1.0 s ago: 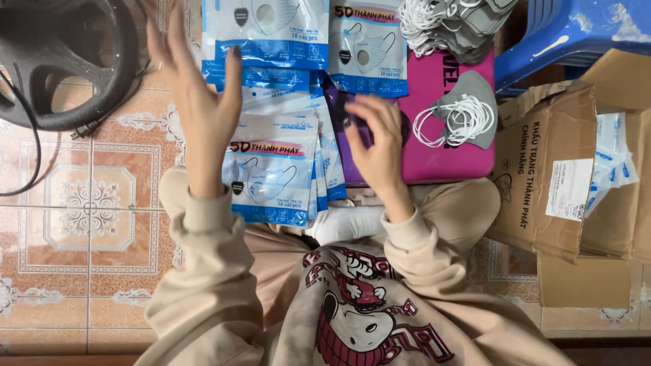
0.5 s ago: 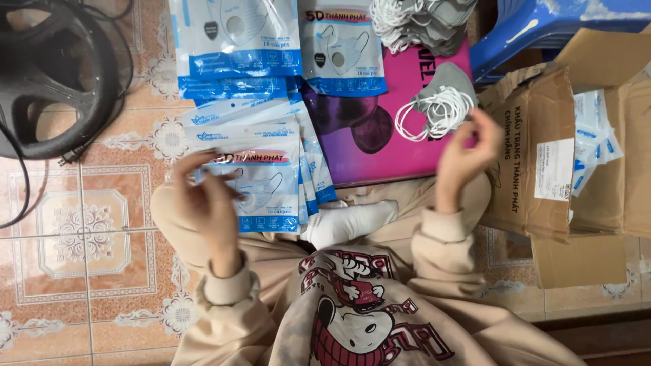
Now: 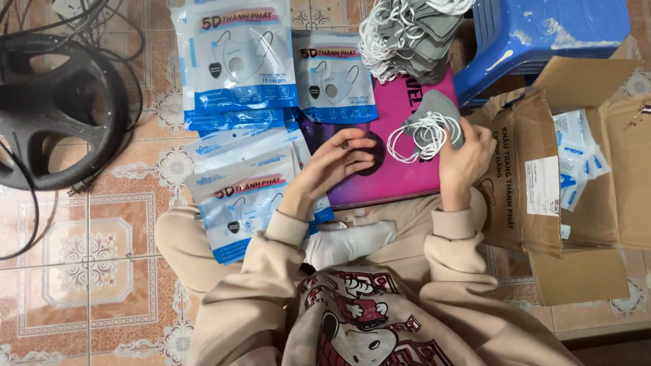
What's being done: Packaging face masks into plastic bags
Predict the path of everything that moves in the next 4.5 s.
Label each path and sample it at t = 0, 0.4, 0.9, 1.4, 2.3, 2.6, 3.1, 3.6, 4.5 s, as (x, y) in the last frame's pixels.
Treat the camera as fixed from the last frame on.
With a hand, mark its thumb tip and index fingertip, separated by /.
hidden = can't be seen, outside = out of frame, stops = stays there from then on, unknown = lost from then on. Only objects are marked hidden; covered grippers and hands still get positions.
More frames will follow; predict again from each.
gray face mask with white ear loops: (435, 118) (435, 117) (434, 115) (436, 116) (460, 112) (367, 222) (341, 132) (333, 148) (334, 151)
left hand: (346, 149)/(362, 134) (325, 134)/(354, 126) (328, 133)/(365, 131) (327, 132)/(365, 131) (323, 131)/(361, 129) (310, 124)/(356, 123) (315, 123)/(349, 129) (320, 126)/(347, 110) (309, 127)/(345, 110)
right hand: (445, 133)/(462, 123) (447, 131)/(463, 123) (448, 130)/(464, 123) (447, 132)/(467, 110) (483, 121)/(492, 116) (389, 197)/(399, 178) (354, 154)/(345, 146) (326, 175)/(331, 133) (292, 185)/(289, 158)

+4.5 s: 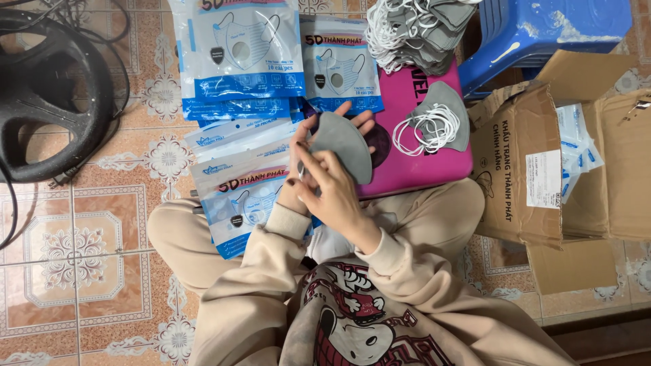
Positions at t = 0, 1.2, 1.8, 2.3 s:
left hand: (313, 119)/(349, 102) (304, 108)/(361, 109) (301, 113)/(357, 104) (300, 113)/(355, 103)
right hand: (296, 181)/(293, 152) (418, 129)/(430, 111) (464, 122)/(449, 121) (443, 115)/(460, 110)

